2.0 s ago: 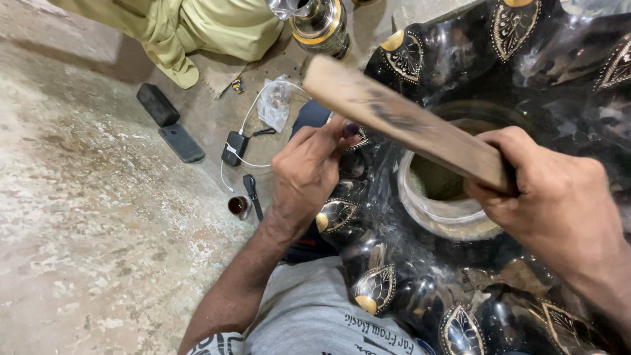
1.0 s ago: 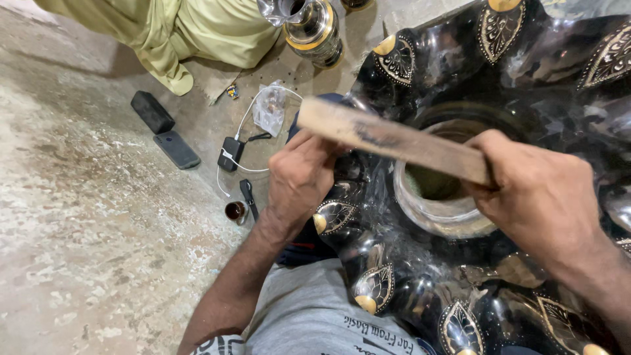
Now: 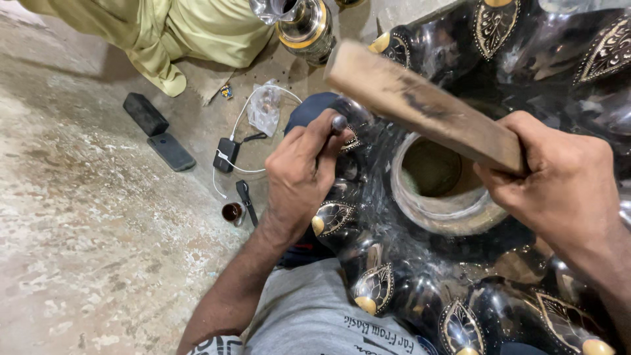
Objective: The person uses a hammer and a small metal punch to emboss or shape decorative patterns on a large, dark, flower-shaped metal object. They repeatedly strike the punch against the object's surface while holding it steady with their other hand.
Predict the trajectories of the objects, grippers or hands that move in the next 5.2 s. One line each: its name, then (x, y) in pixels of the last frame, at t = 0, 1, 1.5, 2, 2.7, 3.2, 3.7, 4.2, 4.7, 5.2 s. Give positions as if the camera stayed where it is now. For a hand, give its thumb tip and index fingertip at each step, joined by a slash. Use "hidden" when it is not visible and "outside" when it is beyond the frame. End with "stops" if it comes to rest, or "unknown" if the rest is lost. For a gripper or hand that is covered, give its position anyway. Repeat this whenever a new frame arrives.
wooden mallet stick: (429, 110) (399, 106) (414, 105) (399, 121) (400, 128) (503, 93) outside outside outside outside
small metal punch: (338, 126) (347, 120) (346, 119) hidden hidden (274, 63) outside outside outside outside
left hand: (346, 136)/(335, 111) (332, 137)/(339, 97) (334, 138)/(335, 106) (328, 141)/(340, 117) (324, 141)/(338, 121) (300, 75)/(293, 57) outside outside outside outside
right hand: (480, 162)/(490, 137) (446, 174)/(452, 137) (446, 176)/(438, 143) (467, 166)/(462, 143) (474, 172)/(469, 148) (541, 178)/(558, 149) outside outside outside outside

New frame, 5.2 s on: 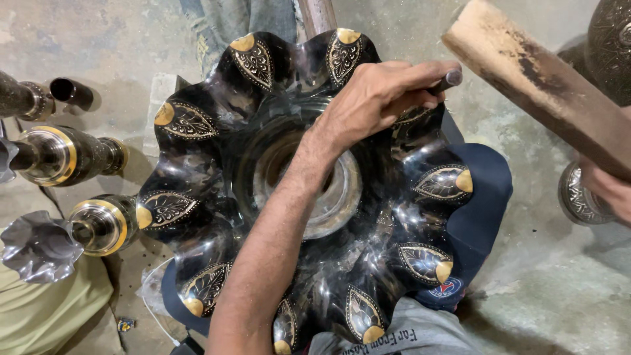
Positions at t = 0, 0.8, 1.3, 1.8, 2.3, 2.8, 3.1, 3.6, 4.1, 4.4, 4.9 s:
wooden mallet stick: (547, 89) (525, 84) (536, 72) (509, 66) (501, 68) (488, 67) (479, 73) (483, 73) (503, 63) (502, 62) (498, 73)
small metal punch: (445, 84) (446, 82) (443, 77) (444, 81) (441, 84) hidden hidden hidden (419, 82) (419, 80) (430, 91)
left hand: (430, 105)/(455, 67) (434, 102)/(451, 71) (432, 97)/(445, 62) (437, 97)/(446, 67) (431, 95)/(438, 80) (432, 96)/(438, 78) (431, 97)/(439, 80) (427, 96)/(436, 81) (429, 97)/(433, 76) (424, 95)/(428, 73) (435, 103)/(438, 81)
right hand: (578, 157)/(580, 145) (565, 138)/(560, 129) (554, 127)/(549, 116) (549, 121)/(544, 103) (538, 122)/(546, 104) (538, 116)/(540, 92) (548, 103)/(550, 85) (554, 104)/(549, 86) (543, 108)/(551, 90) (544, 113)/(552, 94) (538, 119)/(548, 101)

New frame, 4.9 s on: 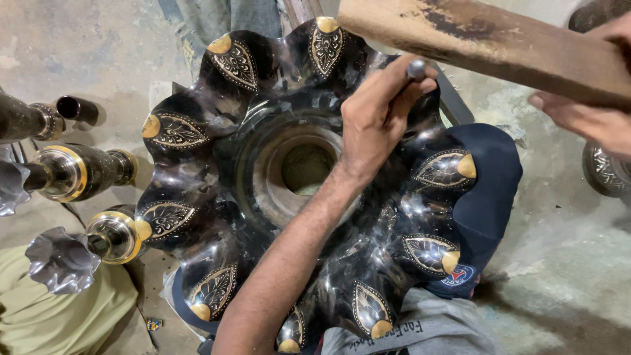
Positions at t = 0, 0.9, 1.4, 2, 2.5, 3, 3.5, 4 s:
wooden mallet stick: (488, 44) (496, 80) (504, 67) (489, 63) (498, 55) (482, 64) (476, 77) (471, 79)
left hand: (422, 85)/(420, 63) (407, 93)/(407, 80) (410, 93)/(412, 78) (409, 92)/(411, 78) (416, 92)/(421, 72) (414, 92)/(421, 79) stops
right hand: (536, 89)/(546, 68) (560, 105)/(572, 87) (570, 101)/(571, 89) (559, 95)/(564, 72) (574, 92)/(572, 74) (538, 104)/(547, 85) (542, 101)/(551, 88) (539, 103)/(547, 82)

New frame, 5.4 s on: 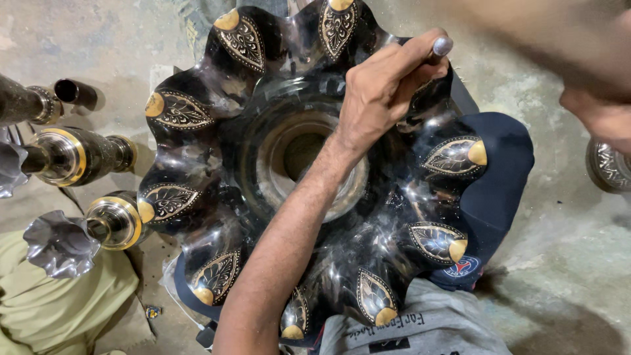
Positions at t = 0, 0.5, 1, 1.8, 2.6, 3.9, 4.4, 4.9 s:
wooden mallet stick: (562, 35) (610, 54) (589, 161) (535, 56) (505, 60) (464, 61) (476, 65) (625, 168)
small metal punch: (439, 51) (401, 20) (429, 45) (431, 51) (437, 64) hidden hidden (506, 114)
left hand: (435, 71)/(438, 41) (413, 48)/(404, 6) (428, 68)/(428, 28) (428, 69)/(433, 39) (433, 76)/(440, 42) (426, 76)/(433, 60) (420, 77)/(426, 64) (495, 141)/(512, 90)
right hand: (544, 80)/(555, 60) (554, 103)/(574, 86) (540, 162)/(568, 151) (554, 103)/(576, 88) (547, 97)/(559, 85) (544, 94)/(544, 74) (562, 92)/(557, 76) (574, 171)/(590, 176)

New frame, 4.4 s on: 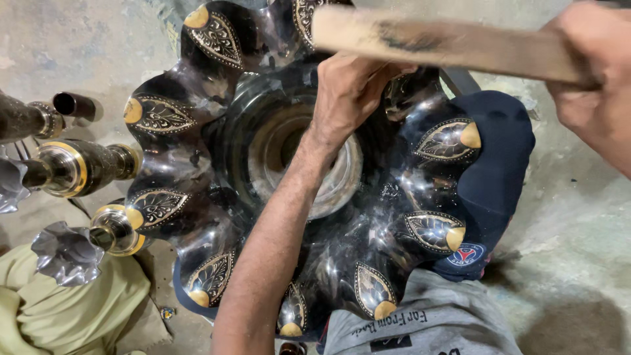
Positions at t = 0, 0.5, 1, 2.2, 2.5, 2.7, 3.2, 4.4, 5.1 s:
wooden mallet stick: (458, 45) outside outside (546, 84) (520, 89) (565, 61) (511, 92) (524, 66) (555, 79)
small metal punch: hidden (489, 96) (465, 119) (460, 113) (464, 116) (467, 111) (461, 116) (467, 115) (459, 111)
left hand: (399, 64)/(402, 50) (480, 126)/(493, 69) (455, 141)/(478, 96) (452, 134)/(467, 97) (456, 134)/(471, 103) (456, 133)/(474, 97) (456, 134)/(467, 103) (448, 136)/(458, 114) (451, 133)/(457, 94)
right hand: (553, 66)/(545, 50) (579, 150)/(598, 154) (616, 165)/outside (590, 138)/(609, 134) (587, 130)/(605, 124) (581, 127)/(599, 121) (576, 122)/(594, 114) (561, 122)/(577, 111) (577, 140)/(592, 130)

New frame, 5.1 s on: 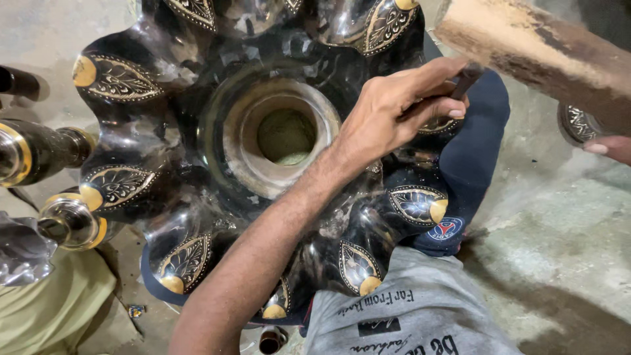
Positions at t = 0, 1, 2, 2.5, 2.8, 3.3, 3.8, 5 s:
wooden mallet stick: (547, 59) (572, 24) (538, 72) (524, 91) (535, 90) (596, 39) (588, 54) (492, 99)
small metal punch: (465, 83) (454, 85) (467, 92) (466, 94) (465, 96) (464, 98) (463, 98) hidden
left hand: (455, 108)/(465, 64) (448, 111)/(447, 73) (461, 120)/(466, 86) (459, 120)/(465, 95) (456, 124)/(465, 87) (455, 121)/(467, 85) (455, 119)/(467, 90) (437, 118)/(449, 103)
right hand: (566, 122)/(581, 111) (552, 80)/(564, 66) (545, 69)/(555, 55) (545, 69)/(554, 54) (545, 70)/(553, 55) (549, 72)/(558, 55) (550, 77)/(559, 60) (555, 141)/(565, 114)

